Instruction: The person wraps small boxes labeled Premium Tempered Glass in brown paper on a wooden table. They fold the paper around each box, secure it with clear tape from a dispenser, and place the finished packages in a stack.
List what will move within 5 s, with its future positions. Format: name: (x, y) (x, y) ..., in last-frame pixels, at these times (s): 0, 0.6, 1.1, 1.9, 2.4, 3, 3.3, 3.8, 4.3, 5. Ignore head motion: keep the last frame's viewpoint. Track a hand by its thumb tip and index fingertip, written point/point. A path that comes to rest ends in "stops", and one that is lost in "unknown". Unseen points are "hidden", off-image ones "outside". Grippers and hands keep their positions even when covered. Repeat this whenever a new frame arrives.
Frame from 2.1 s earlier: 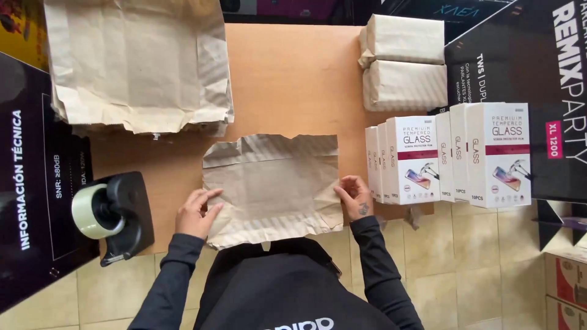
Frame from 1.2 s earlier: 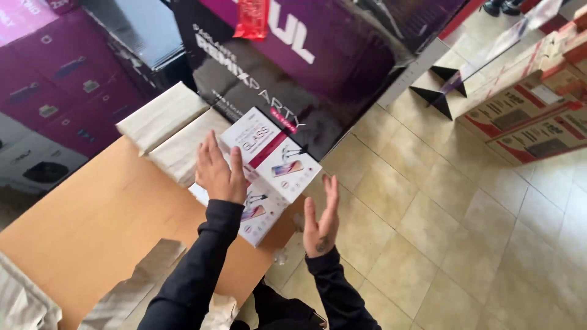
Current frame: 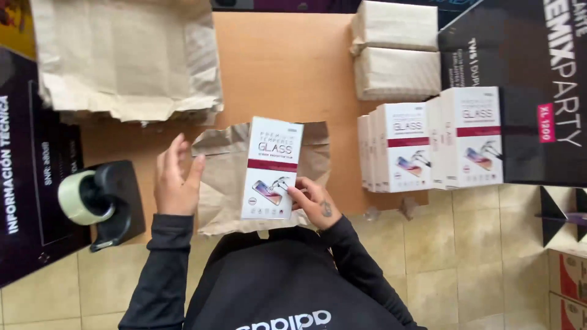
brown striped wrapping paper sheet: (234, 179) (277, 177) (284, 173) (269, 166) (268, 170) (260, 172) (259, 173) (258, 172) (267, 168) (268, 163)
left hand: (202, 158)/(180, 136) (231, 184)/(220, 185) (274, 180)/(271, 180) (261, 198)/(258, 157) (258, 183)/(268, 163) (247, 167)/(215, 153) (249, 187)/(195, 169) (272, 211)/(268, 194) (295, 201)/(287, 168) (276, 175)/(269, 181)
right hand: (287, 187)/(285, 182) (277, 184)/(286, 182) (282, 185)/(286, 170) (265, 201)/(269, 189) (258, 213)/(260, 198) (267, 220)/(261, 213) (287, 230)/(287, 200) (284, 188)/(284, 164) (291, 156)/(291, 157) (291, 177)/(286, 178)

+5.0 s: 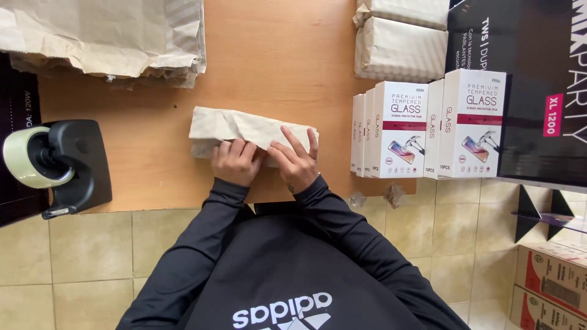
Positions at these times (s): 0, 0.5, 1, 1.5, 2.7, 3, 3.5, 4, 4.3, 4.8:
brown striped wrapping paper sheet: (254, 136) (253, 135) (248, 141) (207, 151) (193, 148) stops
piece of clear tape: hidden hidden hidden hidden (58, 217) (105, 234) (203, 169) (199, 162) (201, 163) (194, 168)
left hand: (259, 147)/(251, 153) (263, 155)/(262, 145) (203, 167)/(206, 144) (36, 217)/(5, 219) (69, 216)/(65, 223) (120, 237)/(105, 235) (201, 168)/(198, 167) (205, 164)/(185, 149) (205, 163)/(184, 150) (197, 175)/(175, 168)
right hand: (275, 149)/(269, 150) (268, 157)/(268, 156) (275, 167)/(266, 157) (232, 178)/(224, 168) (215, 177)/(210, 167) (217, 174)/(213, 168) (220, 170)/(212, 165) (224, 170)/(220, 171) (220, 167)/(213, 161) (218, 168)/(208, 161)

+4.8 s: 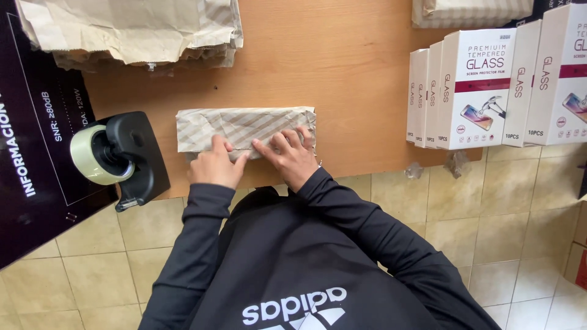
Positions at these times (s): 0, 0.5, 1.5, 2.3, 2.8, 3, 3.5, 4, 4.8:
brown striped wrapping paper sheet: (245, 132) (245, 134) (247, 134) (274, 144) (294, 142) (296, 141) (296, 139) (295, 142) (298, 147)
left hand: (247, 158)/(225, 153) (286, 180)/(260, 136) (303, 153)/(303, 120) (270, 120)/(265, 99) (258, 99)/(238, 98) (272, 95)/(266, 89) (278, 100)/(271, 94) (269, 101)/(266, 96) (284, 112)/(278, 102)
right hand: (268, 150)/(258, 143) (294, 149)/(297, 129) (315, 144)/(327, 151) (290, 105)/(298, 99) (295, 104)/(301, 88) (297, 105)/(302, 89) (296, 92)/(292, 87) (294, 96)/(295, 86) (302, 101)/(297, 85)

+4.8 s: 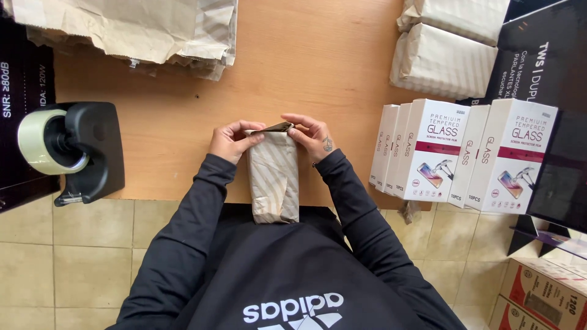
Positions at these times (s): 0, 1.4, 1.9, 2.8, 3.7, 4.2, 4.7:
brown striped wrapping paper sheet: (273, 172) (278, 171) (279, 160) (206, 184) (131, 227) (132, 224) (155, 225)
piece of clear tape: hidden hidden hidden hidden (44, 188) (73, 198) (78, 208)
left hand: (266, 137)/(262, 127) (264, 140)/(256, 120) (279, 209)/(270, 163) (195, 236)/(190, 218) (45, 197)/(58, 202) (79, 200)/(81, 206) (88, 207)/(74, 216)
right hand: (285, 130)/(283, 115) (290, 131)/(293, 121) (301, 109)/(304, 101) (245, 141)/(237, 129) (149, 193)/(138, 189) (152, 191)/(145, 187) (176, 195)/(187, 172)

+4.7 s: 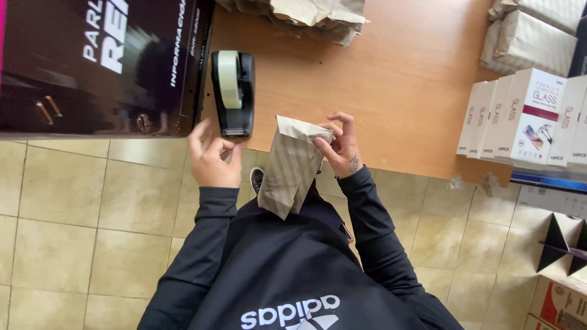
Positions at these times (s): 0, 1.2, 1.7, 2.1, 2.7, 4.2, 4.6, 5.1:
brown striped wrapping paper sheet: (293, 166) (351, 162) (363, 164) (367, 134) (377, 120) (365, 155) stops
piece of clear tape: (235, 144) (356, 150) (373, 143) hidden hidden hidden hidden hidden
left hand: (242, 144)/(232, 150) (358, 149)/(315, 106) (369, 149)/(378, 140) (351, 126)/(345, 111) (337, 131)/(320, 117) (376, 127)/(360, 125) (361, 119)/(355, 119) (353, 122)/(362, 108)
right hand: (318, 139)/(331, 118) (364, 154)/(380, 137) (371, 149)/(389, 129) (406, 131)/(430, 80) (390, 139)/(414, 107) (379, 123)/(381, 120) (401, 111)/(383, 102) (385, 126)/(380, 115)

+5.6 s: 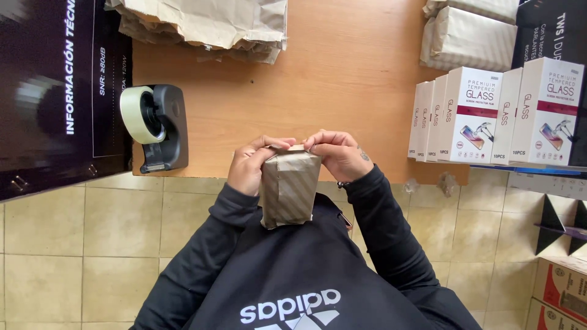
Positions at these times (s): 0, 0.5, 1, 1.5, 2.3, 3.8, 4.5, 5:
brown striped wrapping paper sheet: (290, 184) (288, 190) (263, 198) (190, 213) (196, 208) (250, 199) (279, 198) (266, 221)
piece of clear tape: hidden hidden hidden hidden (146, 154) (237, 215) (265, 224) (272, 222)
left hand: (277, 147)/(290, 146) (284, 172)/(283, 166) (256, 195)/(253, 192) (170, 216)/(157, 216) (144, 156)/(150, 162) (250, 220)/(235, 223) (270, 226)/(230, 175) (277, 235)/(272, 220)
right hand: (312, 151)/(304, 145) (315, 159)/(303, 158) (289, 194)/(280, 176) (223, 212)/(214, 196) (214, 219)/(207, 212) (266, 216)/(263, 209) (299, 238)/(281, 239) (293, 237)/(286, 230)

